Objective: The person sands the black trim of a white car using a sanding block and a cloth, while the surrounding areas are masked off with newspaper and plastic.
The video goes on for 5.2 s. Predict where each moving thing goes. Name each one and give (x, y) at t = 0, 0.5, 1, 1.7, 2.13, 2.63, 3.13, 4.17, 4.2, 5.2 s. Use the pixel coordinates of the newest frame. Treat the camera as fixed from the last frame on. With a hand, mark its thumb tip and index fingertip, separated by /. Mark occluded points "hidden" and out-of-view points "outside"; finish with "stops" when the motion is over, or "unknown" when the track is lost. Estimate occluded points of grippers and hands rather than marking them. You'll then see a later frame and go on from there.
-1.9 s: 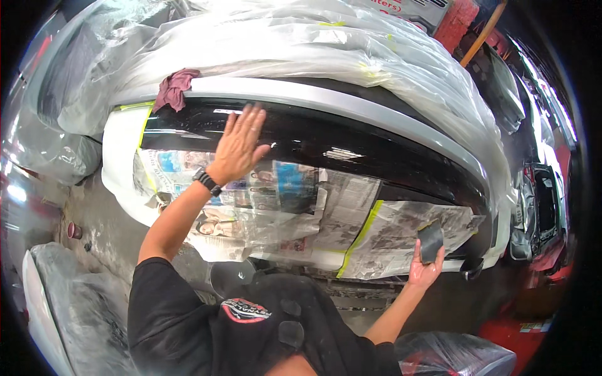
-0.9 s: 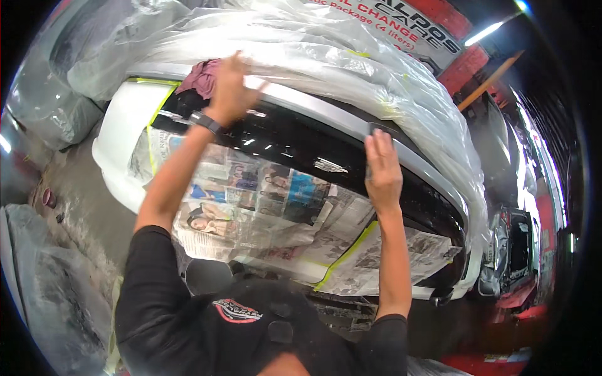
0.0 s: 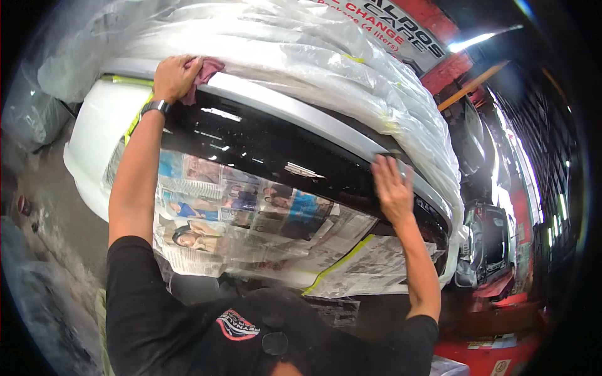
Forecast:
dark gray sanding block: (387, 161) (255, 87) (285, 102) (276, 99) (402, 172) (394, 167) (289, 103) (246, 84) (252, 83) (270, 96)
right hand: (378, 180)/(372, 162) (257, 119)/(249, 98) (279, 128)/(271, 108) (276, 128)/(267, 108) (393, 192)/(392, 173) (383, 185)/(381, 167) (283, 127)/(280, 108) (234, 111)/(245, 100) (239, 111)/(247, 100) (259, 111)/(268, 99)

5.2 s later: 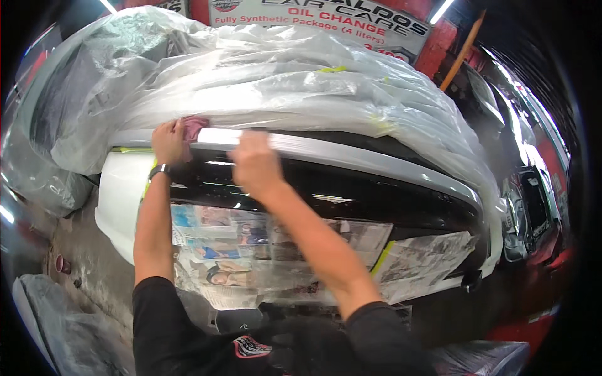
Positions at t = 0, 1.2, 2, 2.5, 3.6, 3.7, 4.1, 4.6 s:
dark gray sanding block: (250, 137) (260, 133) (387, 164) (247, 154) (243, 141) (320, 147) (248, 135) (311, 144)
left hand: (183, 119)/(180, 125) (169, 119)/(170, 113) (177, 122)/(175, 126) (185, 121)/(182, 125) (180, 122)/(178, 127) (178, 125)/(175, 130) (183, 120)/(180, 126) (182, 122)/(179, 126)
right hand: (244, 154)/(250, 140) (239, 156)/(248, 143) (374, 174)/(373, 161) (257, 166)/(250, 145) (251, 159)/(256, 138) (318, 165)/(323, 145) (251, 135)/(264, 136) (307, 146)/(310, 139)

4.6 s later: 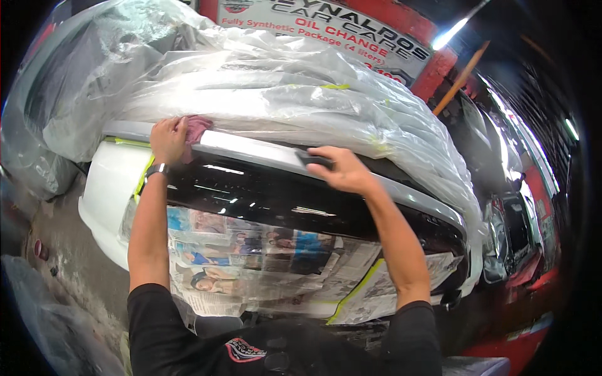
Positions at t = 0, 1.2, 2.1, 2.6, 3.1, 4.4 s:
maroon cloth rag: (195, 130) (186, 129) (179, 133) stops
dark gray sanding block: (313, 159) (259, 145) (351, 170) (257, 145) (244, 143) (326, 163)
left hand: (183, 120)/(179, 124) (169, 123)/(168, 115) (168, 124)/(166, 124) (169, 119)/(167, 119) (169, 121)/(166, 117) (171, 121)/(168, 121)
right hand: (310, 161)/(312, 153) (270, 151)/(272, 150) (347, 170)/(346, 166) (270, 152)/(269, 150) (259, 156)/(260, 151) (330, 178)/(326, 166)

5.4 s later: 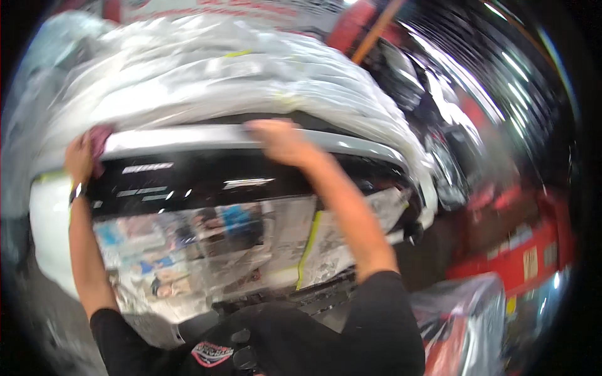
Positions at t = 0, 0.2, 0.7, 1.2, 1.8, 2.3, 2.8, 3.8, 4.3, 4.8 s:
maroon cloth rag: (98, 143) (109, 136) (107, 136) (107, 138) (107, 138) (99, 140) (92, 140) (116, 163) (263, 136) (249, 134)
dark gray sanding block: (251, 132) (297, 129) (207, 115) (161, 130) (164, 137) (316, 131) (263, 132) (379, 169) (374, 162) (332, 141)
left hand: (83, 139)/(80, 137) (97, 126)/(95, 131) (97, 127)/(95, 129) (96, 129)/(95, 130) (97, 129)/(96, 129) (86, 134)/(85, 133) (83, 135)/(80, 132) (127, 131)/(124, 126) (308, 129)/(309, 121) (250, 135)/(245, 134)
right hand: (256, 138)/(244, 129) (289, 125)/(285, 125) (194, 106)/(199, 111) (163, 130)/(171, 127) (172, 139)/(163, 130) (302, 133)/(298, 129) (263, 136)/(260, 131) (383, 174)/(381, 168) (386, 165)/(380, 152) (336, 144)/(331, 131)

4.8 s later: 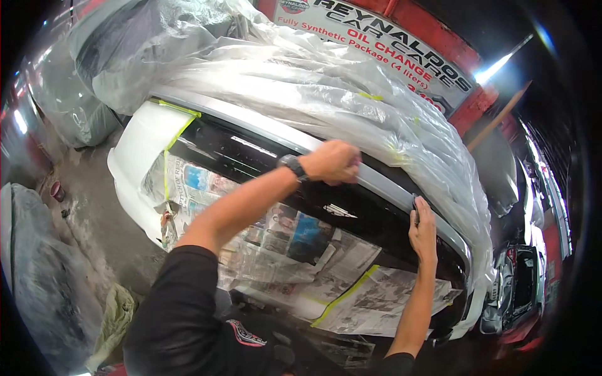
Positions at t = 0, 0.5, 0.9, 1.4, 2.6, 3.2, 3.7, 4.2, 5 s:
maroon cloth rag: (352, 166) (241, 103) (242, 103) (240, 102) (226, 102) (223, 101) (219, 102) (231, 100) (232, 96)
dark gray sanding block: (416, 207) (348, 150) (321, 130) (274, 124) (305, 133) (404, 187) (308, 135) (292, 131) (319, 146)
left hand: (352, 167)/(348, 165) (243, 98)/(240, 99) (246, 97)/(243, 98) (244, 99)/(242, 100) (227, 93)/(221, 101) (225, 91)/(219, 98) (223, 92)/(217, 99) (231, 90)/(224, 99) (231, 90)/(226, 96)
right hand: (418, 210)/(419, 198) (345, 145)/(347, 151) (307, 122)/(318, 133) (275, 128)/(279, 128) (301, 149)/(301, 146) (396, 180)/(396, 188) (311, 144)/(309, 146) (297, 146)/(298, 145) (273, 141)/(275, 136)

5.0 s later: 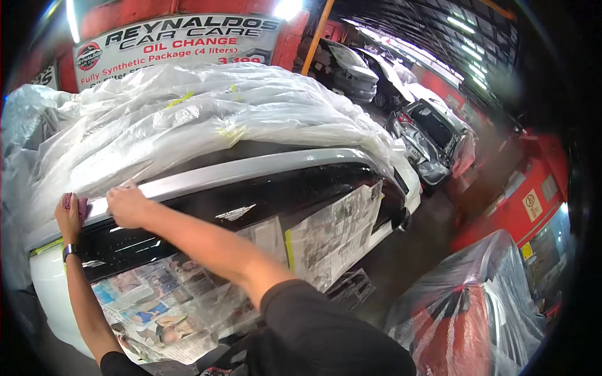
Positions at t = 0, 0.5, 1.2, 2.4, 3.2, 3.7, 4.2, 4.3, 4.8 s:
maroon cloth rag: (76, 204) (78, 214) (76, 217) (79, 208) (79, 209) (77, 209) (79, 204) stops
dark gray sanding block: (159, 188) (177, 184) (164, 185) (237, 170) (284, 158) (209, 186) (118, 207) (155, 200) (119, 209)
right hand: (126, 215)/(125, 209) (178, 199)/(176, 188) (168, 192)/(171, 190) (236, 181)/(228, 163) (275, 167)/(276, 153) (219, 203)/(203, 184) (138, 222)/(119, 211) (172, 209)/(152, 195) (126, 229)/(119, 206)

